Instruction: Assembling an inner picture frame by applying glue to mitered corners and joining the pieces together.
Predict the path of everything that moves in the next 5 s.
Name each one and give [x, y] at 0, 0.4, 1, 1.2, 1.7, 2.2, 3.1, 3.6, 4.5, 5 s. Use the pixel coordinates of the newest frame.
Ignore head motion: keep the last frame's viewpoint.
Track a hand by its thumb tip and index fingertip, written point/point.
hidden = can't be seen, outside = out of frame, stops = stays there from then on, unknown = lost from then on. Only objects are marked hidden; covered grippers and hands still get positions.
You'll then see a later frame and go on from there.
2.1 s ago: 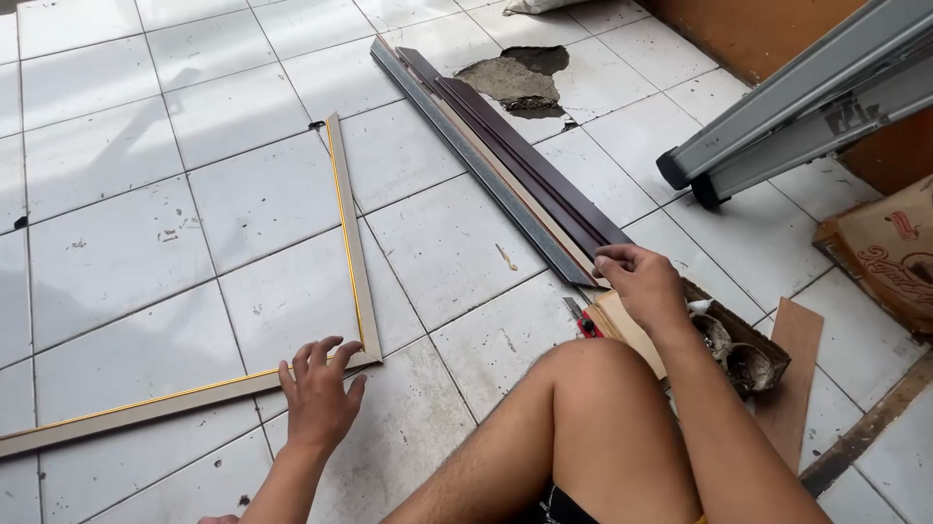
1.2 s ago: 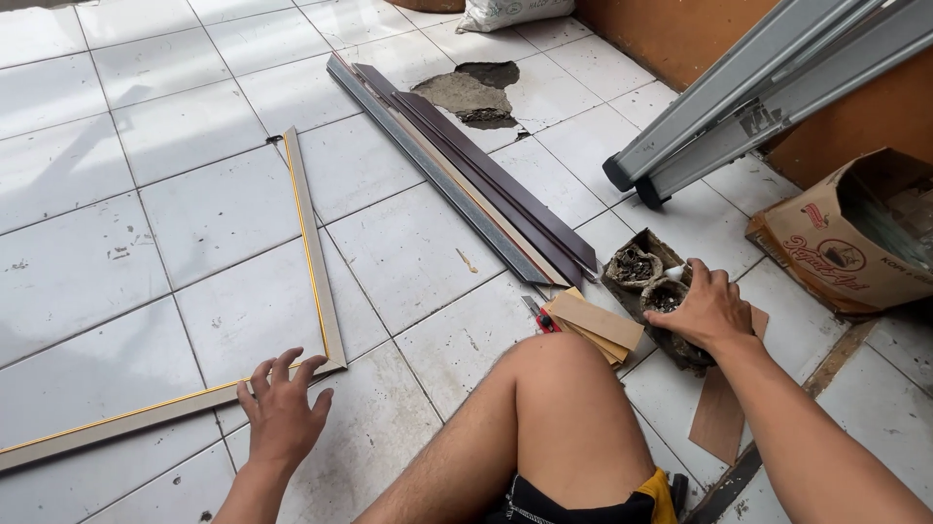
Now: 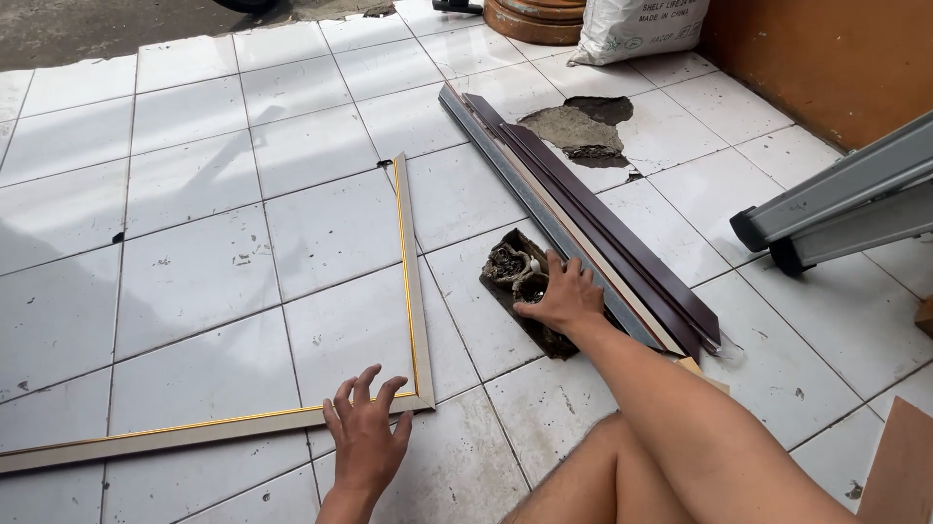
L-shaped beige and gold frame piece: [423, 399] [423, 400] [423, 402] [425, 402] [415, 403] [398, 436] [398, 436] [410, 402] stops
dirty three-cup nail tray: [531, 290] [571, 267] [601, 271] [602, 283] stops
small white glue bottle: [648, 262] [582, 243] [615, 247] [621, 243] [532, 309] [510, 343] stops
pile of long moulding strips: [574, 215] [574, 215] [627, 204] [614, 215] stops
left hand: [404, 419]/[401, 385] [403, 416]/[401, 382] [407, 406]/[400, 373] [406, 410]/[400, 375] [406, 412]/[407, 380] outside/[351, 516] [349, 461]/[352, 448] [398, 419]/[388, 392] [404, 420]/[392, 401] [405, 424]/[394, 394]
right hand: [518, 306]/[553, 250] [555, 280]/[592, 233] [610, 255]/[616, 246] [609, 252]/[612, 245] [535, 302]/[537, 294] [527, 342]/[544, 314] [483, 419]/[485, 407] [433, 385]/[441, 411] [415, 396]/[429, 415] [414, 398]/[428, 414]

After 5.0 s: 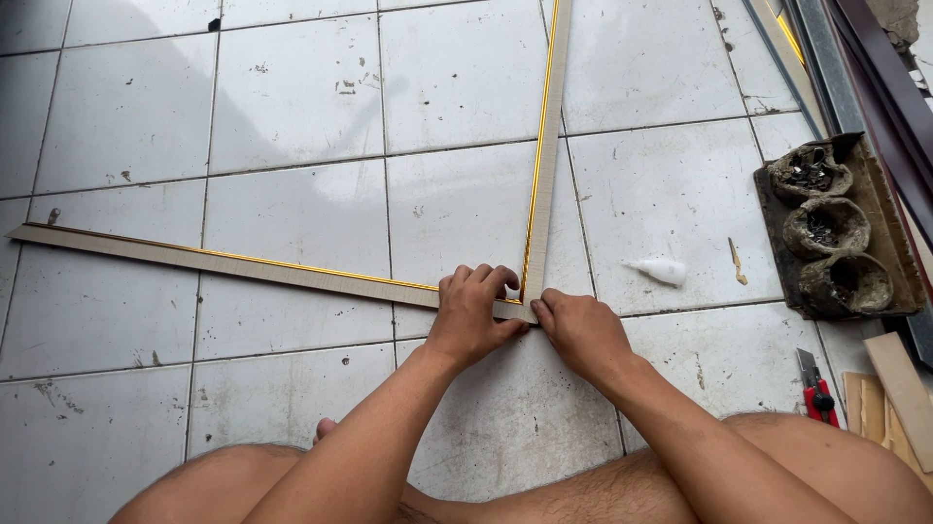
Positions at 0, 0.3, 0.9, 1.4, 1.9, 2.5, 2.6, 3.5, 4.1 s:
small white glue bottle: [660, 271] [660, 271] [660, 271] [646, 269] [605, 279] [605, 290] [610, 286] [589, 286] [586, 290]
left hand: [522, 324]/[517, 289] [516, 324]/[529, 288] [516, 326]/[536, 309] stops
right hand: [542, 302]/[549, 321] [543, 318]/[540, 324] [572, 370]/[563, 331] [643, 280]/[643, 259] [590, 283]/[585, 286] [603, 274]/[608, 309] [618, 274]/[615, 302] [618, 249]/[568, 264] [608, 251]/[568, 274]

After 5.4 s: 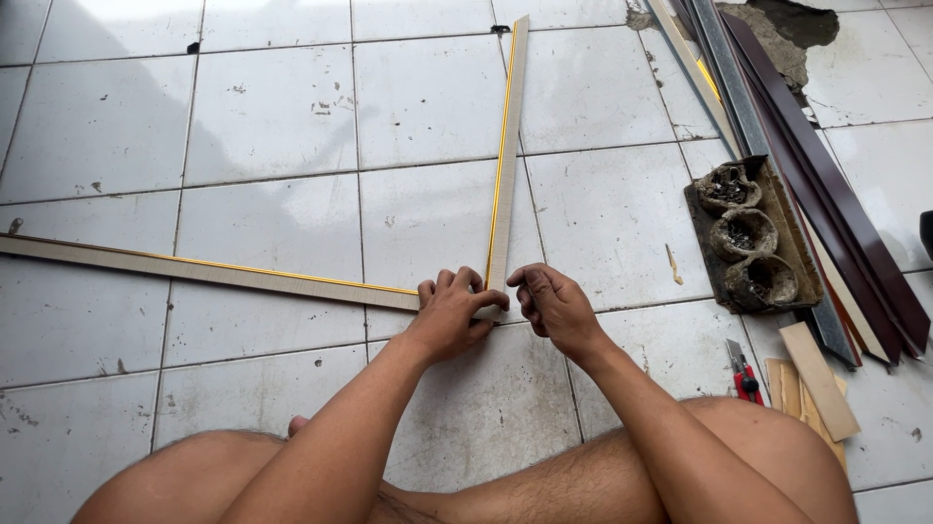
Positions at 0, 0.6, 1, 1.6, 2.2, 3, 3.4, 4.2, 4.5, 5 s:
small white glue bottle: [526, 293] [532, 298] [533, 321] [524, 326] [525, 327] [525, 327] [525, 327] [552, 316] [597, 279] [586, 282]
right hand: [535, 267]/[512, 281] [531, 315]/[519, 291] [532, 341]/[533, 326] [529, 342]/[535, 329] [525, 342]/[535, 332] [522, 341]/[533, 331] [518, 339]/[531, 330] [546, 327]/[550, 315] [587, 289]/[596, 272] [543, 323]/[552, 316]

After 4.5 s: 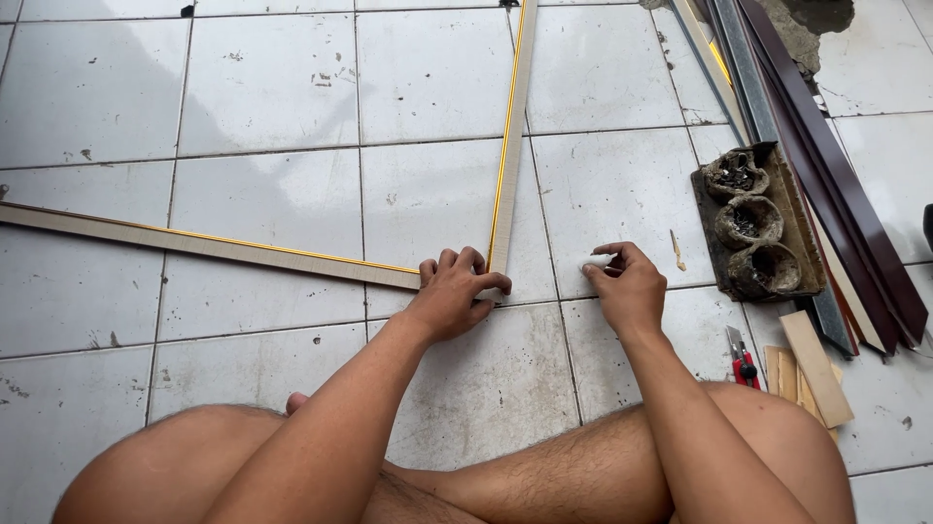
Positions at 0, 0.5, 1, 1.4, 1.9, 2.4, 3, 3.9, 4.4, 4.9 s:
L-shaped beige and gold frame piece: [497, 291] [498, 292] [495, 291] [494, 290] [492, 294] [512, 310] [503, 337] [499, 333] [496, 333] [469, 328]
left hand: [488, 301]/[505, 289] [489, 301]/[505, 288] [488, 301]/[501, 288] [490, 304]/[498, 295] [481, 306]/[484, 256] [497, 322]/[496, 278] [421, 333]/[393, 334] [441, 310]/[409, 285] [437, 311]/[406, 287] [438, 298]/[392, 235]
right hand: [588, 273]/[598, 256] [544, 306]/[553, 300] [511, 313]/[526, 330] [524, 293]/[529, 308] [535, 286]/[524, 308] [538, 271]/[519, 277] [513, 310]/[514, 311] [520, 314]/[517, 304] [512, 312]/[511, 295] [495, 333]/[507, 313]

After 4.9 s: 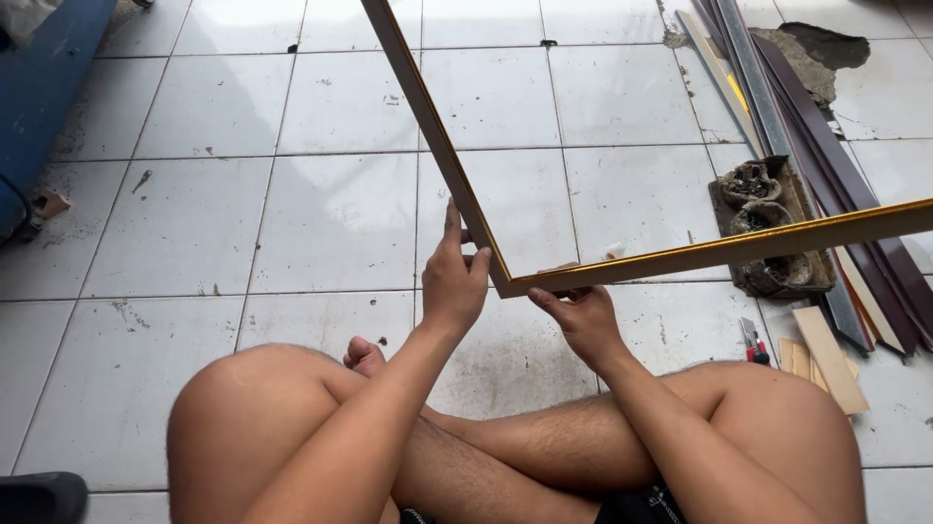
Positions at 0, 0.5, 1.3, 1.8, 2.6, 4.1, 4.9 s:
L-shaped beige and gold frame piece: [507, 287] [506, 282] [494, 271] [495, 265] [502, 277] stops
small white glue bottle: [614, 253] [614, 253] [626, 253] [570, 260] [552, 281] [549, 280] [594, 248]
left hand: [483, 253]/[449, 202] [518, 292]/[515, 225] [505, 286]/[493, 250] [507, 285]/[495, 258] [511, 289]/[503, 263] stops
right hand: [529, 296]/[540, 282] [515, 300]/[532, 291] [609, 262]/[641, 235] [558, 268]/[556, 259] [538, 295]/[534, 281] [536, 296]/[530, 287] [586, 249]/[591, 249]

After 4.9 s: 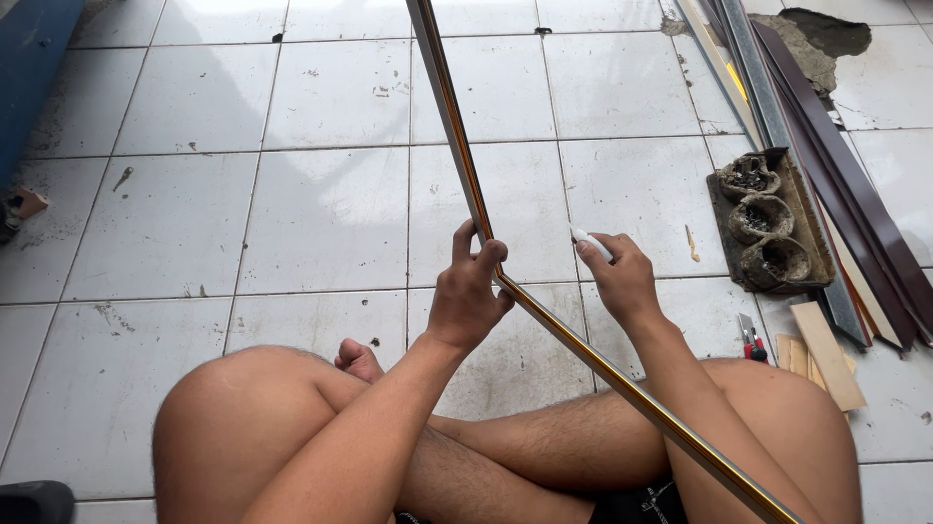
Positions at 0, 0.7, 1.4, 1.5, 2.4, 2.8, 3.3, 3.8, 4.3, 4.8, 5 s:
L-shaped beige and gold frame piece: [500, 277] [499, 278] [501, 277] [500, 275] [496, 273] [501, 271] [511, 258] [533, 252] [562, 255] [542, 266] [537, 270]
small white glue bottle: [590, 243] [606, 263] [606, 263] [606, 263] [604, 267] [604, 267] [604, 267] hidden hidden hidden hidden
left hand: [503, 286]/[498, 259] [502, 288]/[498, 256] [503, 287]/[499, 256] [504, 283]/[499, 254] [502, 281]/[494, 247] [516, 289]/[503, 223] [520, 285]/[502, 206] [517, 282]/[499, 212] [519, 291]/[509, 222] [542, 282]/[517, 238] [551, 279]/[527, 237]
right hand: [582, 244]/[586, 244] [600, 276]/[602, 257] [600, 278]/[601, 257] [602, 276]/[602, 256] [525, 295]/[513, 271] [530, 288]/[520, 268] [537, 274]/[533, 251] [559, 254]/[556, 242] [586, 252]/[584, 270] [543, 258]/[557, 263] [533, 273]/[542, 261]

